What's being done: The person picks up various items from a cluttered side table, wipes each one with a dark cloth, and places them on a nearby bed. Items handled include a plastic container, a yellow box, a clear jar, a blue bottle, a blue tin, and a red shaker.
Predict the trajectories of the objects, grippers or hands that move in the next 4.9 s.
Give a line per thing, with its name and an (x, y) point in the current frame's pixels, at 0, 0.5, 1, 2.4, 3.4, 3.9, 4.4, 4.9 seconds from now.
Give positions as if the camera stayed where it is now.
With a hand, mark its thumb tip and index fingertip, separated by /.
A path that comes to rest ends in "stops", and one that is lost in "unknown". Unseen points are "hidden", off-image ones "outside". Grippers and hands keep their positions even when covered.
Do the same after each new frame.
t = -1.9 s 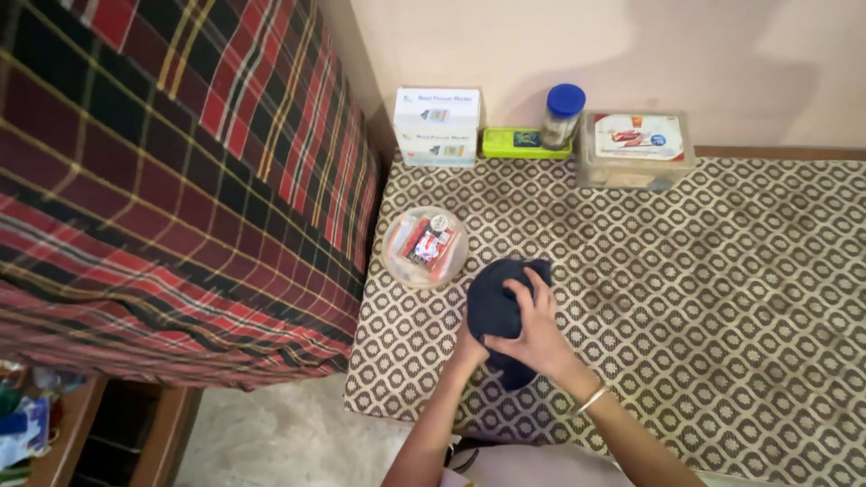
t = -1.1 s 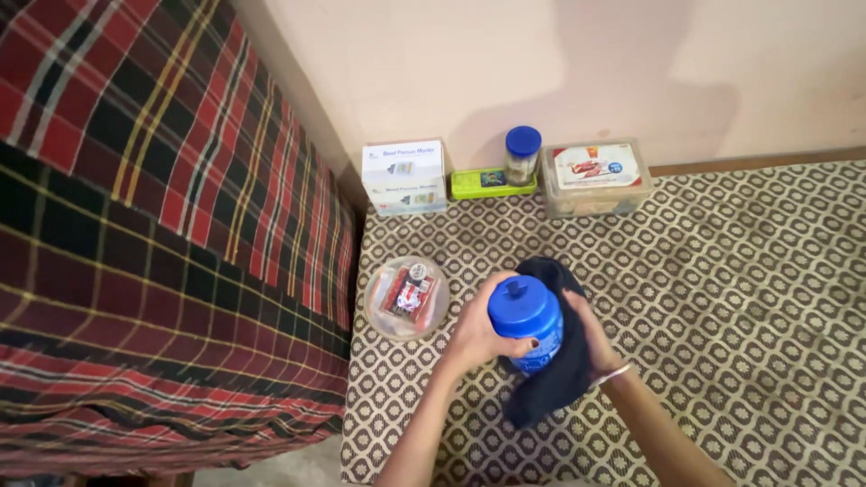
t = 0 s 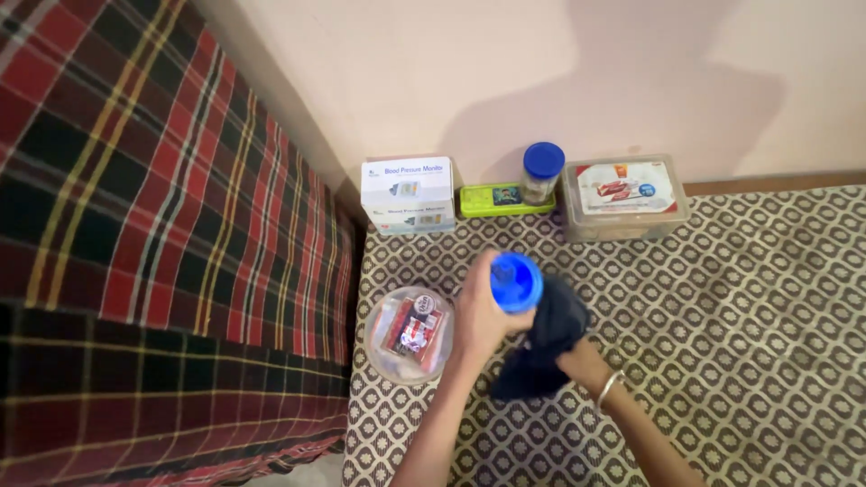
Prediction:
dark cloth: (548, 338) (580, 356) (575, 348) (542, 286) outside hidden hidden hidden
blue bottle: (514, 284) (534, 232) (551, 232) (527, 169) (527, 169) hidden hidden hidden
left hand: (532, 307)/(496, 251) (550, 244)/(525, 193) (567, 239)/(547, 189) (491, 277)/(479, 258) outside outside outside outside
right hand: (556, 346)/(546, 324) (607, 369)/(607, 366) (597, 357)/(598, 358) (591, 300)/(588, 296) outside outside outside outside

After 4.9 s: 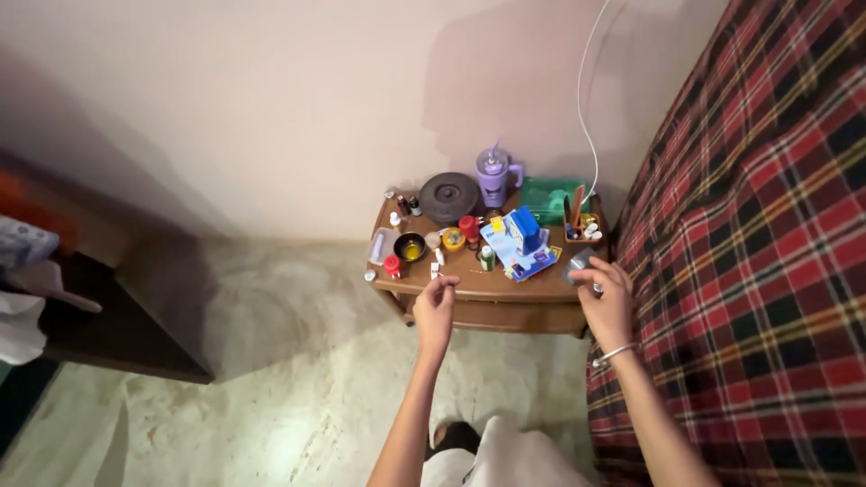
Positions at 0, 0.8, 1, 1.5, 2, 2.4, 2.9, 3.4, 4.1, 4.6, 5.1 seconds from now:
blue and white box with flower grille: (524, 226) (524, 242) (530, 246) (525, 237) (463, 232) (410, 259) (408, 283) (416, 275) (441, 258) (507, 251) (588, 263)
red plug-in vaporizer: (468, 227) (468, 227) (468, 227) (468, 227) (468, 227) (487, 204) (438, 250) (436, 259) (478, 237) (542, 261) (636, 300)
red plug-in vaporizer: (392, 265) (392, 265) (392, 265) (392, 265) (392, 265) (392, 265) (392, 265) (412, 237) (462, 209) (541, 229) (649, 267)
light blue blister card pack: (511, 245) (497, 229) (504, 236) (512, 233) (543, 228) stops
left hand: (449, 286)/(455, 282) (495, 261)/(499, 252) (492, 253)/(494, 243) (501, 252)/(493, 214) (471, 252)/(457, 237) (422, 273)/(407, 269) (408, 294)/(410, 296) (408, 280)/(419, 285) (437, 262)/(443, 265) (501, 253)/(503, 253) (585, 260)/(585, 258)
right hand: (583, 286)/(576, 275) (534, 268)/(540, 249) (536, 268)/(546, 244) (536, 251)/(542, 246) (510, 231)/(504, 212) (501, 236)/(496, 212) (444, 255)/(445, 261) (429, 272)/(415, 255) (474, 237)/(469, 226) (542, 250)/(544, 234) (625, 272)/(633, 254)

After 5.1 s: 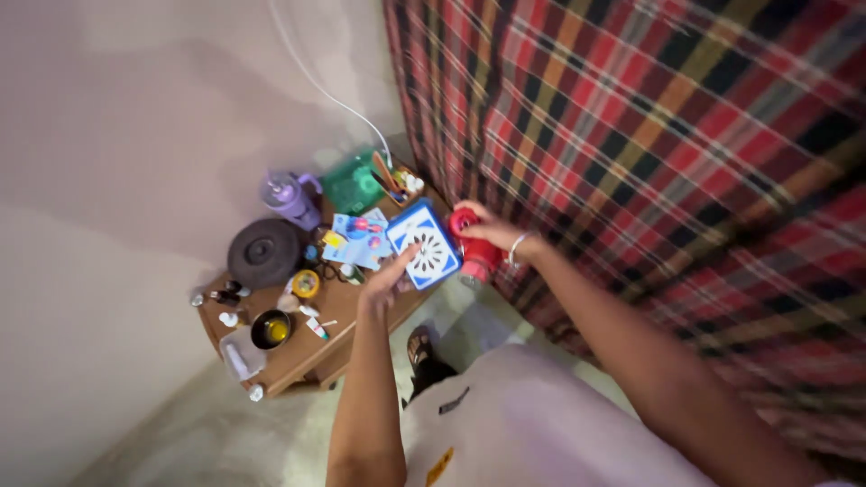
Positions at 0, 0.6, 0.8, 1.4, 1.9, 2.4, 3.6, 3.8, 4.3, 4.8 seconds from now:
blue and white box with flower grille: (424, 245) (520, 231) (582, 234) outside outside outside outside outside outside outside
red plug-in vaporizer: (479, 260) (564, 254) (629, 278) outside outside outside outside outside outside outside
red plug-in vaporizer: (464, 223) (571, 226) (646, 246) outside outside outside outside outside outside outside
left hand: (419, 246)/(420, 241) (512, 229)/(515, 228) (576, 231)/(579, 224) outside outside outside outside outside outside outside
right hand: (457, 232)/(452, 211) (559, 235)/(568, 215) (627, 257)/(646, 230) outside outside outside outside outside outside outside

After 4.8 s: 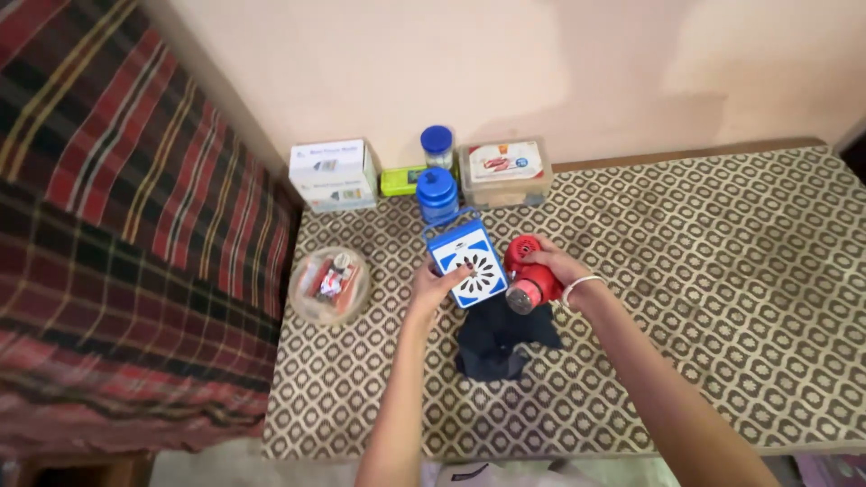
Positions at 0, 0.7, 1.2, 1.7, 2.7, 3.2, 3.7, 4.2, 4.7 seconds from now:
dark cloth: (501, 338) (501, 338) (501, 338) (512, 269) (513, 215) (535, 216) (572, 227) (545, 237) (526, 247)
blue and white box with flower grille: (467, 262) (400, 268) (385, 287) (377, 249) (455, 211) (459, 202) (509, 211) (501, 194) (488, 216)
red plug-in vaporizer: (530, 287) (475, 291) (481, 300) (497, 283) stops
red plug-in vaporizer: (522, 253) (447, 277) (461, 291) stops
left hand: (467, 269)/(459, 253) (416, 285)/(393, 267) (408, 297)/(377, 290) (393, 255)/(369, 253) (467, 216)/(444, 212) (477, 208)/(453, 203) (514, 223)/(494, 197) (477, 186)/(463, 166) (495, 223)/(482, 184)
right hand: (521, 257)/(519, 240) (455, 290)/(435, 273) (459, 308)/(464, 263) (516, 255)/(514, 225) (510, 167)/(526, 136) (545, 184)/(538, 179) (548, 159)/(504, 172) (540, 177)/(504, 173) (522, 214)/(520, 166)

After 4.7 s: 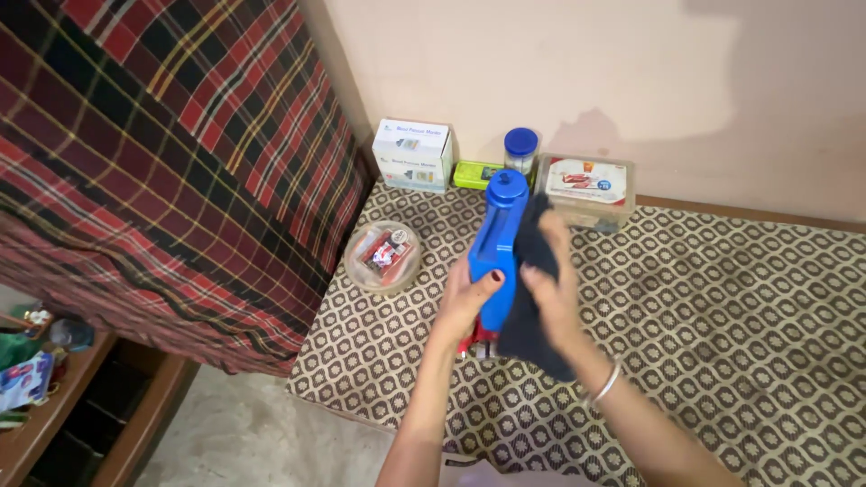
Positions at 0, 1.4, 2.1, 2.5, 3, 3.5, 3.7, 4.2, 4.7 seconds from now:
dark cloth: (530, 304) (502, 305) (515, 300) (511, 320) (558, 327) (545, 354) (549, 355) (556, 350) (583, 346)
blue and white box with flower grille: (497, 266) (470, 243) (504, 251) (495, 256) (541, 288) (501, 182) (512, 180) (521, 174) (519, 151)
left hand: (499, 276)/(501, 234) (439, 217)/(437, 209) (512, 243)/(471, 208) (490, 245)/(478, 211) (530, 282)/(495, 250) (498, 195)/(481, 157) (503, 194)/(488, 160) (500, 186)/(510, 138) (510, 182)/(537, 142)
right hand: (528, 273)/(539, 226) (525, 265)/(518, 252) (545, 235)/(520, 228) (546, 253)/(521, 249) (627, 291)/(596, 282) (589, 364)/(601, 369) (597, 378)/(605, 381) (607, 384)/(612, 388) (627, 369)/(626, 370)

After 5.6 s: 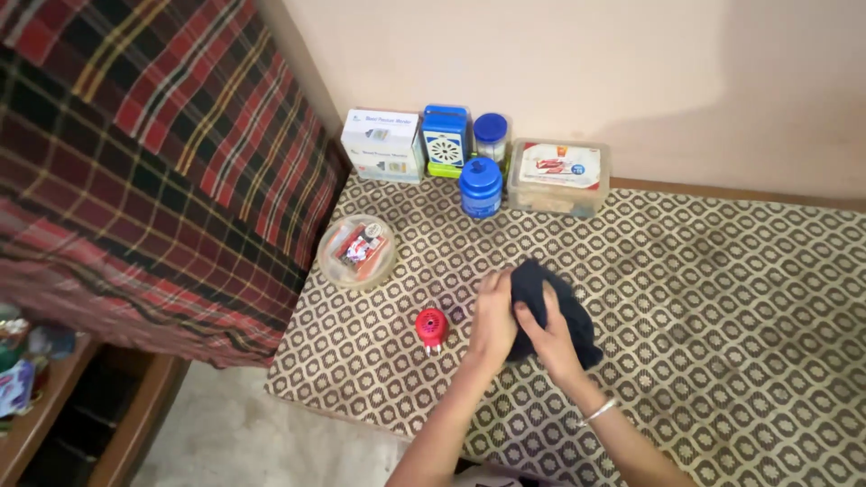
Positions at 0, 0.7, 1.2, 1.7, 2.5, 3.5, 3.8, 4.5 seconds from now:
dark cloth: (552, 311) (520, 283) (509, 348) (476, 390) (469, 417) (448, 335) (420, 313) (432, 325)
red plug-in vaporizer: hidden (488, 263) (477, 305) (385, 343) (403, 212) (373, 185) stops
red plug-in vaporizer: (432, 326) (432, 326) (432, 326) (432, 326) (432, 326) (400, 303) (400, 272) (386, 257)
left hand: (508, 299)/(514, 270) (511, 264)/(484, 244) (496, 328)/(494, 275) (397, 369)/(429, 326) (419, 235)/(417, 198) (412, 330)/(422, 295) (421, 271)/(417, 263) (412, 276)/(402, 250)
right hand: (526, 304)/(529, 282) (525, 265)/(527, 242) (537, 286)/(520, 276) (460, 355)/(454, 337) (485, 413)/(495, 372) (482, 294)/(453, 288) (431, 275)/(439, 267) (451, 275)/(441, 274)

